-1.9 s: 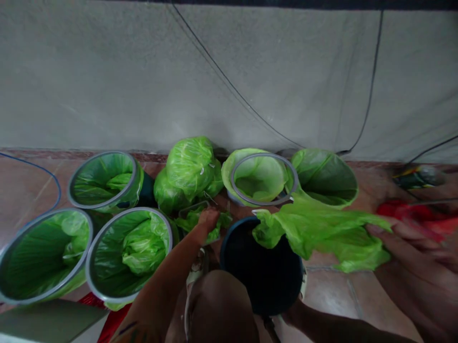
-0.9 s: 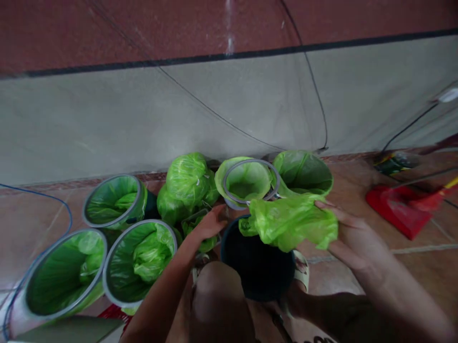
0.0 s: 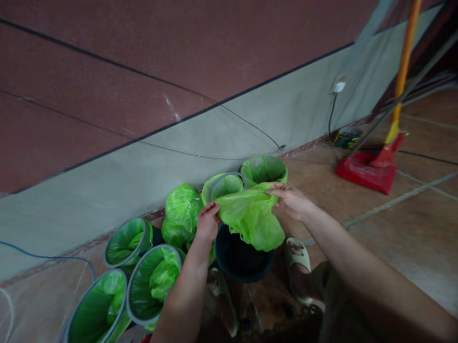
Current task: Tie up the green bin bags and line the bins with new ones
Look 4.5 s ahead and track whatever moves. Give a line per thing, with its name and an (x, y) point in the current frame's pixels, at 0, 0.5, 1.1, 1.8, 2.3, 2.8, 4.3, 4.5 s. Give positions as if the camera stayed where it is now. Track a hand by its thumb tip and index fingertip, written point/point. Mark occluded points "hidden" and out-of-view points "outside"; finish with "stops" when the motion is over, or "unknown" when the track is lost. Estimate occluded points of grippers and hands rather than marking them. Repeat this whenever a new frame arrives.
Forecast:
large green bin liner: (250, 215) (239, 205) (241, 210) (237, 213) (241, 208) (243, 203) (259, 208) (267, 206)
left hand: (222, 204)/(218, 202) (192, 200)/(187, 197) (188, 197)/(190, 198) unknown
right hand: (264, 192)/(264, 188) (276, 181)/(278, 177) (284, 168)/(284, 171) (277, 184)/(279, 182) (290, 172)/(290, 178) unknown

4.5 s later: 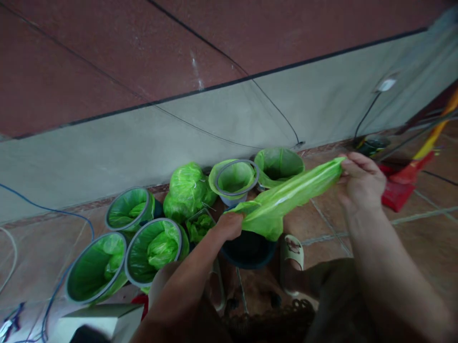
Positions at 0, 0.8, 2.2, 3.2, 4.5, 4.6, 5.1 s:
large green bin liner: (281, 200) (275, 200) (268, 191) (288, 211) (263, 226) (262, 229) (242, 248)
left hand: (240, 227)/(244, 221) (231, 203)/(231, 204) (201, 194)/(202, 191) (194, 205)/(196, 207) (160, 237)/(166, 237) (139, 220)/(149, 215) (154, 230)/(155, 223)

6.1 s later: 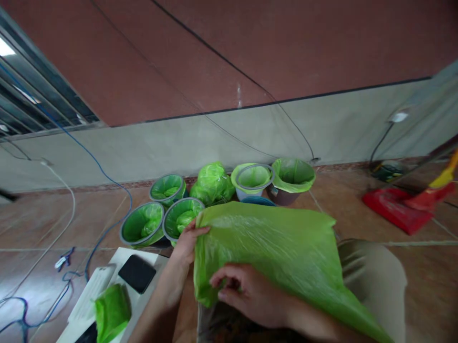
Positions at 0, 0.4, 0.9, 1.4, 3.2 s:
large green bin liner: (272, 252) (227, 253) (223, 254) (254, 249) (259, 235)
left hand: (211, 228)/(211, 217) (203, 231)/(194, 210) (190, 239)/(182, 221) (196, 225)/(191, 210) (192, 205)/(189, 201)
right hand: (223, 292)/(212, 286) (265, 247)/(261, 240) (258, 234)/(252, 242) (310, 219)/(312, 207) (323, 212)/(317, 206)

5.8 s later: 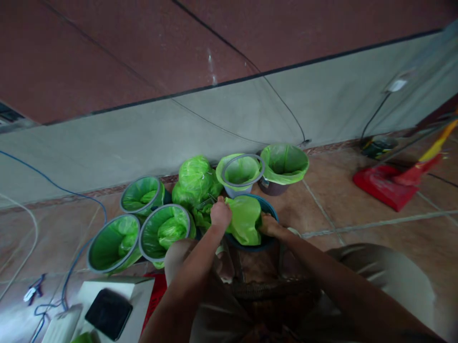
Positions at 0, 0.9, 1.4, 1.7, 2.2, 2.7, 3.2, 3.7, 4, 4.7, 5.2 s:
large green bin liner: (243, 219) (256, 231) (257, 229) (255, 227) stops
left hand: (225, 205)/(223, 202) (231, 212)/(236, 214) (238, 212)/(242, 203) (224, 213)/(224, 201) (228, 212)/(227, 205) (228, 211)/(228, 202) (242, 199)/(243, 201) (241, 198)/(241, 197) (236, 200)/(238, 200) (236, 203)/(235, 198) (237, 200)/(237, 202)

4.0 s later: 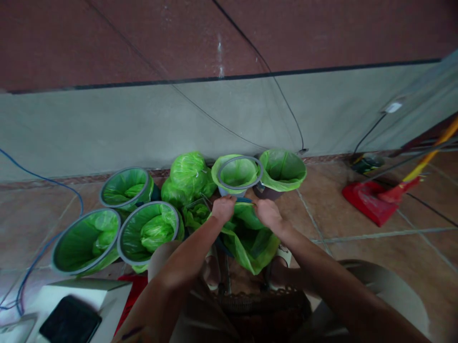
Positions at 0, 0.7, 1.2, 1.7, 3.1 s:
large green bin liner: (249, 238) (246, 236) (247, 237) (247, 238) (241, 233)
left hand: (231, 205)/(234, 204) (231, 207)/(230, 202) (233, 204)/(232, 206) (236, 206)/(234, 208) (219, 203)/(220, 202)
right hand: (254, 206)/(253, 207) (254, 217)/(255, 209) (255, 212)/(254, 209) (258, 211)/(254, 209) (256, 223)/(259, 210)

